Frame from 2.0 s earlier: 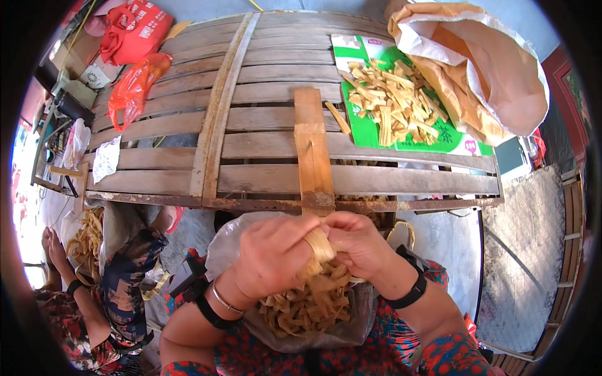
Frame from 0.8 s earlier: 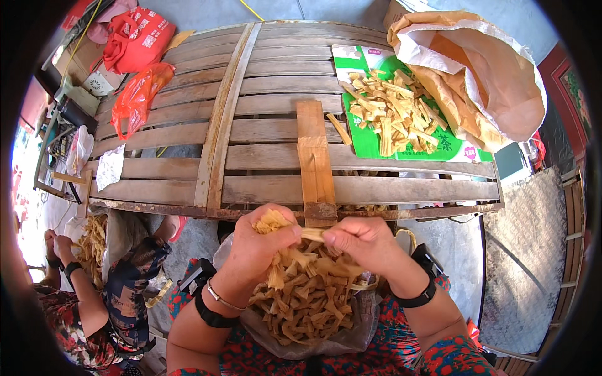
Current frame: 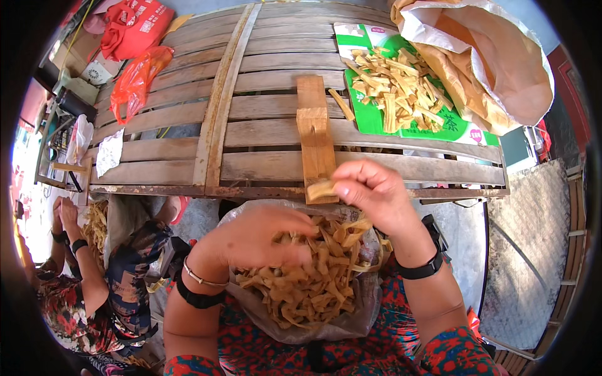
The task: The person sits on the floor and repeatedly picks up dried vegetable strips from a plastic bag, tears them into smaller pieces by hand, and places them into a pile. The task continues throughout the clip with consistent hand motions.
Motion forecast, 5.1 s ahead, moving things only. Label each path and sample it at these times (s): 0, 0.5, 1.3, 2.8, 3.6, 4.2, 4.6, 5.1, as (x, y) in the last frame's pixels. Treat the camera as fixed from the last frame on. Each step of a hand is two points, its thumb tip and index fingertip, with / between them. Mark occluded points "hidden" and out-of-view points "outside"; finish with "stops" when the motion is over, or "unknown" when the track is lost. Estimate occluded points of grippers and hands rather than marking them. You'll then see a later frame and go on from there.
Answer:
long pale yellow dried strip: (323, 190) (333, 284) (313, 217) (329, 173) (316, 240) (314, 215) (315, 223) (319, 170)
handful of knotted yellow pieces: (290, 239) hidden hidden (278, 171) (284, 196) (291, 223) (273, 203) (281, 176)
left hand: (301, 235)/(304, 220) (333, 323)/(347, 319) (316, 219)/(321, 201) (288, 165)/(288, 171) (332, 242)/(343, 225) (310, 214)/(314, 212) (305, 212)/(307, 200) (304, 167)/(303, 162)
right hand: (338, 187)/(336, 179) (326, 255)/(344, 244) (335, 211)/(327, 213) (328, 170)/(340, 171) (311, 241)/(315, 244) (319, 213)/(326, 232) (320, 206)/(317, 234) (336, 169)/(340, 172)

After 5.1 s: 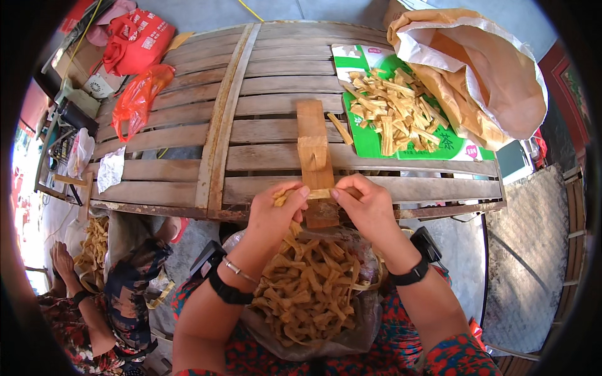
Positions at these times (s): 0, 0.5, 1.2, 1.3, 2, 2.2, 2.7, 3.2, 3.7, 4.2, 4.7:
long pale yellow dried strip: (319, 195) (310, 288) (310, 238) (310, 241) (308, 240) (318, 236) (326, 193) (327, 273) (315, 234) (318, 245) (306, 232)
handful of knotted yellow pieces: (282, 200) (303, 250) (292, 241) (291, 240) (280, 230) (273, 231) (277, 202) (303, 278) (301, 256) (288, 247) (272, 229)
left hand: (304, 192)/(303, 187) (341, 271)/(341, 267) (323, 247)/(322, 223) (319, 246)/(320, 226) (312, 248)/(314, 234) (304, 226)/(301, 223) (287, 191)/(292, 179) (349, 310)/(362, 282) (323, 240)/(320, 223) (316, 244)/(318, 245) (303, 234)/(308, 223)
right hand: (335, 193)/(339, 195) (318, 264)/(334, 257) (329, 233)/(323, 233) (324, 244)/(323, 240) (316, 239)/(317, 259) (328, 235)/(328, 246) (332, 194)/(341, 191) (337, 226)/(343, 234) (330, 222)/(323, 226) (322, 238)/(323, 254) (325, 234)/(327, 258)

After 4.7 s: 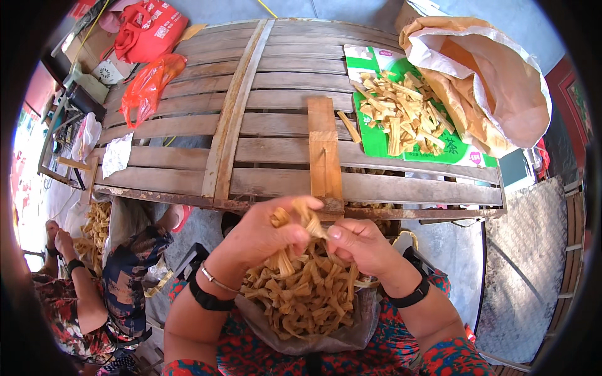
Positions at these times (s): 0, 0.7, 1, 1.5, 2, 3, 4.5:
long pale yellow dried strip: (312, 224) (364, 229) (347, 207) (346, 296) (321, 238) (315, 219) hidden
handful of knotted yellow pieces: (280, 219) (330, 261) (309, 235) (324, 302) (310, 263) (268, 209) hidden
left hand: (310, 225)/(315, 215) (349, 257)/(353, 249) (329, 231)/(331, 233) (353, 320)/(366, 318) (327, 238)/(331, 218) (292, 203)/(293, 191) (293, 282)/(300, 249)
right hand: (331, 227)/(331, 251) (380, 192)/(364, 200) (398, 171)/(415, 154) (342, 239)/(357, 246) (332, 225)/(321, 226) (349, 205)/(339, 215) (353, 274)/(351, 266)

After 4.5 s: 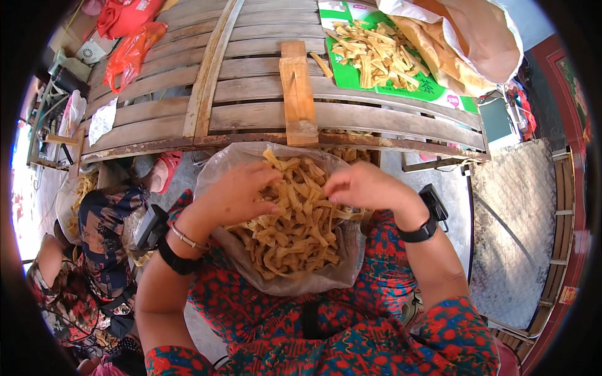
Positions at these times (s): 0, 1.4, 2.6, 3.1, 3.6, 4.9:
long pale yellow dried strip: hidden (319, 215) (331, 198) (302, 110) (318, 162) (293, 136)
left hand: (272, 211)/(277, 176) (288, 191)/(296, 173) (254, 179)/(275, 162) (278, 93)/(288, 76) (331, 189)/(345, 188) (277, 119)/(279, 115)
right hand: (333, 200)/(329, 193) (339, 246)/(336, 251) (463, 162)/(469, 152) (318, 120)/(326, 118) (315, 123)/(324, 132) (311, 133)/(309, 170)

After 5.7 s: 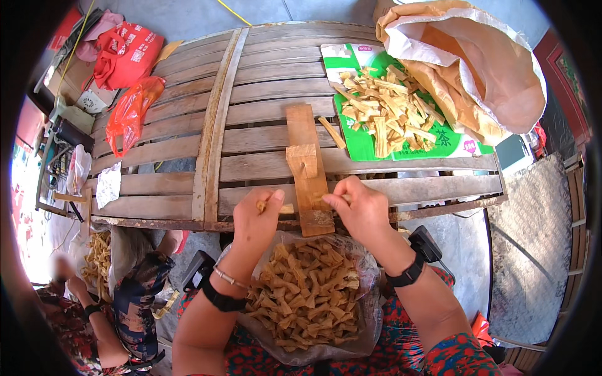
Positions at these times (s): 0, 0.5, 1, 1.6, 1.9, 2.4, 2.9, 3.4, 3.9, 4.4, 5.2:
long pale yellow dried strip: (325, 201) (324, 279) (309, 242) (299, 240) (310, 234) (330, 209) (287, 280) (284, 246) (297, 257) (312, 238) (308, 287)
handful of knotted yellow pieces: (268, 206) (303, 283) (303, 263) (249, 238) (271, 229) (273, 214) (266, 223) (257, 234) (246, 247) (272, 240) (298, 251)
left hand: (282, 197)/(281, 197) (339, 304)/(353, 289) (317, 248)/(315, 232) (287, 231)/(288, 225) (296, 227)/(296, 221) (290, 205)/(296, 202) (308, 311)/(317, 293) (298, 251)/(295, 226) (279, 235)/(286, 234) (300, 234)/(299, 228) (318, 260)/(322, 265)
right hand: (324, 198)/(339, 198) (328, 238)/(334, 246) (324, 237)/(319, 237) (322, 242)/(326, 272) (320, 231)/(326, 240) (316, 213)/(328, 209) (303, 254)/(310, 260) (306, 244)/(304, 244) (321, 248)/(320, 278) (325, 236)/(328, 242) (308, 269)/(321, 268)

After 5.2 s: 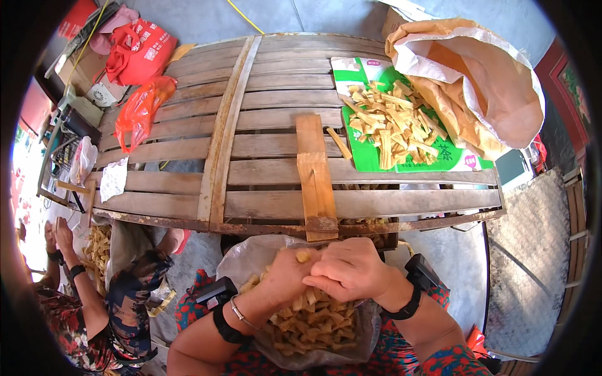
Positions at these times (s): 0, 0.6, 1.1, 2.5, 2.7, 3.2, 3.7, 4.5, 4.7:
long pale yellow dried strip: (310, 290) (321, 270) (312, 264) (317, 266) (355, 314) (316, 256) (319, 261) (319, 209) (335, 201)
handful of knotted yellow pieces: (302, 256) hidden hidden (290, 243) (331, 313) (307, 281) (282, 264) (288, 219) (284, 212)
left hand: (321, 265)/(324, 270) (321, 268)/(333, 256) (307, 256)/(313, 247) (320, 240)/(324, 246) (357, 324)/(361, 321) (325, 260)/(323, 244) (305, 247)/(307, 253) (300, 208)/(302, 201) (294, 199)/(296, 194)
right hand: (312, 271)/(325, 271) (319, 261)/(313, 263) (312, 259)/(319, 255) (320, 252)/(328, 250) (335, 263)/(346, 262) (330, 244)/(327, 248) (326, 254)/(330, 271) (334, 207)/(344, 207) (332, 199)/(344, 198)

